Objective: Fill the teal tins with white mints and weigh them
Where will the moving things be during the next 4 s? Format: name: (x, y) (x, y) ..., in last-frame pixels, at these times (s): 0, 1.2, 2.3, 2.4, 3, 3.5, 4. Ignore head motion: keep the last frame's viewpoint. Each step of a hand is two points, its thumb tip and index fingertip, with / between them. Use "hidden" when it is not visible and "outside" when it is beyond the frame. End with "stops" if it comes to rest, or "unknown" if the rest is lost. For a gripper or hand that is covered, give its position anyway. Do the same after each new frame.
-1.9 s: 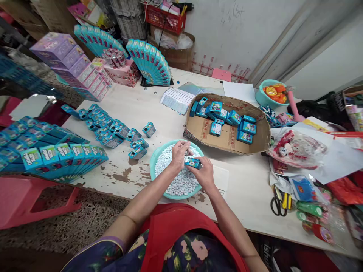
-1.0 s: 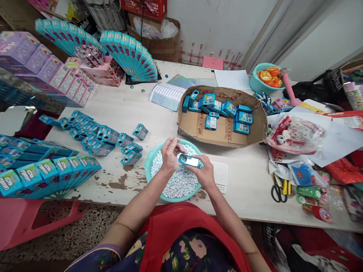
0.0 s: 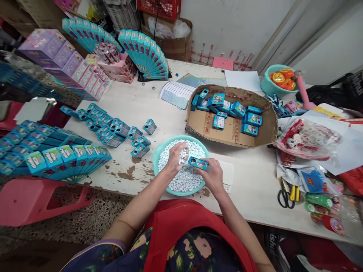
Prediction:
teal mint tin: (198, 163) (195, 162) (195, 159) (195, 159) (199, 161) (229, 170) (228, 171)
left hand: (186, 144)/(186, 148) (189, 137)/(187, 144) (191, 136)/(188, 143) (190, 136)/(188, 143) (186, 133)/(185, 139) (217, 130)/(218, 126) (218, 130)/(217, 117)
right hand: (196, 167)/(201, 160) (191, 162)/(195, 156) (190, 162)/(196, 154) (190, 162)/(196, 154) (195, 164)/(201, 156) (229, 171)/(233, 168) (240, 172)/(246, 167)

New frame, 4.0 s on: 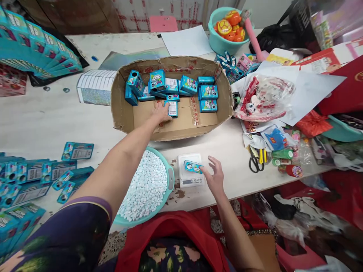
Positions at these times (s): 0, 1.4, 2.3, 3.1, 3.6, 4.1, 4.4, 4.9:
teal mint tin: (193, 167) (193, 167) (193, 167) (192, 166) (191, 166) (83, 165) (79, 165) (79, 165)
teal mint tin: (171, 109) (212, 192) (235, 193) (226, 191) (224, 189) (203, 194) (189, 200) (153, 205)
left hand: (173, 120)/(168, 104) (133, 176)/(132, 174) (188, 166)/(193, 165) (202, 168)/(201, 169) (185, 171)/(185, 170) (80, 169)/(81, 170) (129, 174)/(129, 167) (130, 174)/(129, 179)
right hand: (202, 168)/(208, 158) (205, 194)/(214, 181) (231, 195)/(235, 186) (222, 191)/(227, 184) (222, 188)/(224, 182) (201, 193)/(208, 184) (188, 198)/(195, 190) (145, 207)/(158, 189)

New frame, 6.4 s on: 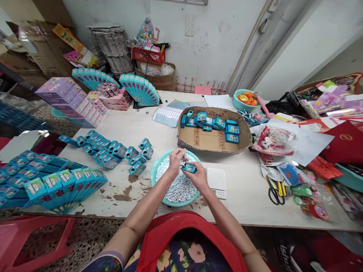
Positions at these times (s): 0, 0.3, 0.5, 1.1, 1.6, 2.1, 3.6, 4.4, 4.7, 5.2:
teal mint tin: (189, 168) (190, 167) (188, 167) (199, 167) (200, 170) (188, 173) (188, 166) (219, 171) (215, 172) (215, 172)
left hand: (186, 148)/(185, 154) (187, 150)/(187, 154) (184, 150)/(186, 152) (180, 149)/(182, 152) (184, 163)/(181, 165) (179, 152)/(180, 154) (182, 146)/(183, 153) (182, 165)/(176, 164) (184, 162)/(177, 164) (181, 164)/(175, 166)
right hand: (185, 169)/(188, 163) (184, 170)/(187, 164) (184, 170)/(186, 162) (193, 170)/(197, 162) (196, 172)/(200, 165) (182, 175)/(185, 167) (183, 168)/(186, 161) (215, 170)/(219, 168) (227, 157)/(232, 152) (225, 130)/(230, 126)

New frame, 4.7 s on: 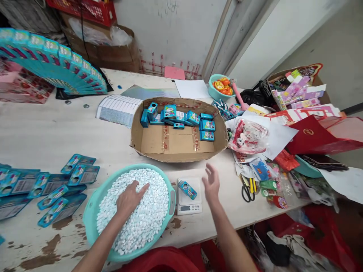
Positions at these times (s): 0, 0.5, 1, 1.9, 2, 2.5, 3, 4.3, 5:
teal mint tin: (208, 125) (204, 124) (207, 146) (187, 224) (167, 221) (139, 211) (140, 208) (143, 205) (156, 203)
left hand: (146, 183)/(138, 184) (143, 184)/(136, 185) (141, 184)/(139, 183) (128, 186)/(131, 188) (124, 189)/(129, 190) (120, 189)/(123, 192) (126, 183)/(130, 191) (124, 186)/(133, 190) (146, 191)/(143, 190)
right hand: (201, 173)/(207, 162) (199, 128)/(204, 123) (205, 150)/(207, 146) (185, 226)/(193, 207) (163, 222)/(174, 204) (134, 214)/(141, 200) (135, 211)/(139, 199) (138, 209)/(144, 196) (151, 204)/(160, 189)

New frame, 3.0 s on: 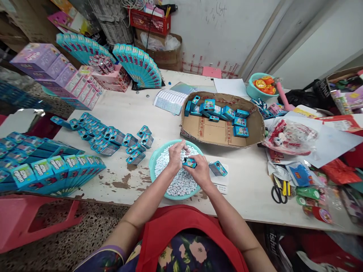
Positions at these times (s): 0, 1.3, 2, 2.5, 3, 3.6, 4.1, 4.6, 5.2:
teal mint tin: (189, 162) (192, 160) (202, 161) (192, 164) (189, 163) (189, 162) (188, 162) (187, 164) (248, 187)
left hand: (186, 141)/(186, 148) (187, 140)/(189, 146) (186, 160)/(183, 160) (180, 148)/(180, 152) (181, 143)/(181, 149) (184, 142)/(183, 145) (184, 142)/(182, 146) (185, 145)/(183, 148) (185, 162)/(184, 161)
right hand: (184, 165)/(188, 158) (187, 163)/(191, 156) (197, 162)/(202, 155) (188, 167)/(192, 160) (185, 165)/(188, 159) (184, 164)/(188, 158) (182, 165)/(186, 158) (181, 166)/(186, 158) (246, 185)/(253, 185)

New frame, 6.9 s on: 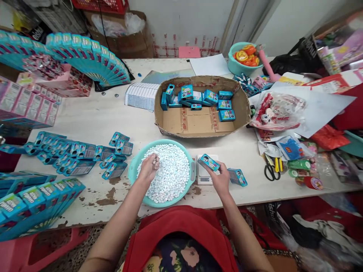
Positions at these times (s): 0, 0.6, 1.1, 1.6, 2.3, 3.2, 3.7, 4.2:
left hand: (157, 153)/(157, 156) (163, 161)/(162, 163) (196, 163)/(194, 166) (206, 161)/(210, 161) (169, 165)/(169, 163) (208, 160)/(209, 163) (181, 156)/(180, 155) (208, 167)/(214, 163)
right hand: (207, 166)/(212, 162) (224, 175)/(228, 171) (230, 181)/(231, 177) (238, 188)/(239, 185) (241, 192)/(242, 188) (247, 194)/(248, 192) (249, 193)/(249, 190) (235, 179)/(246, 175)

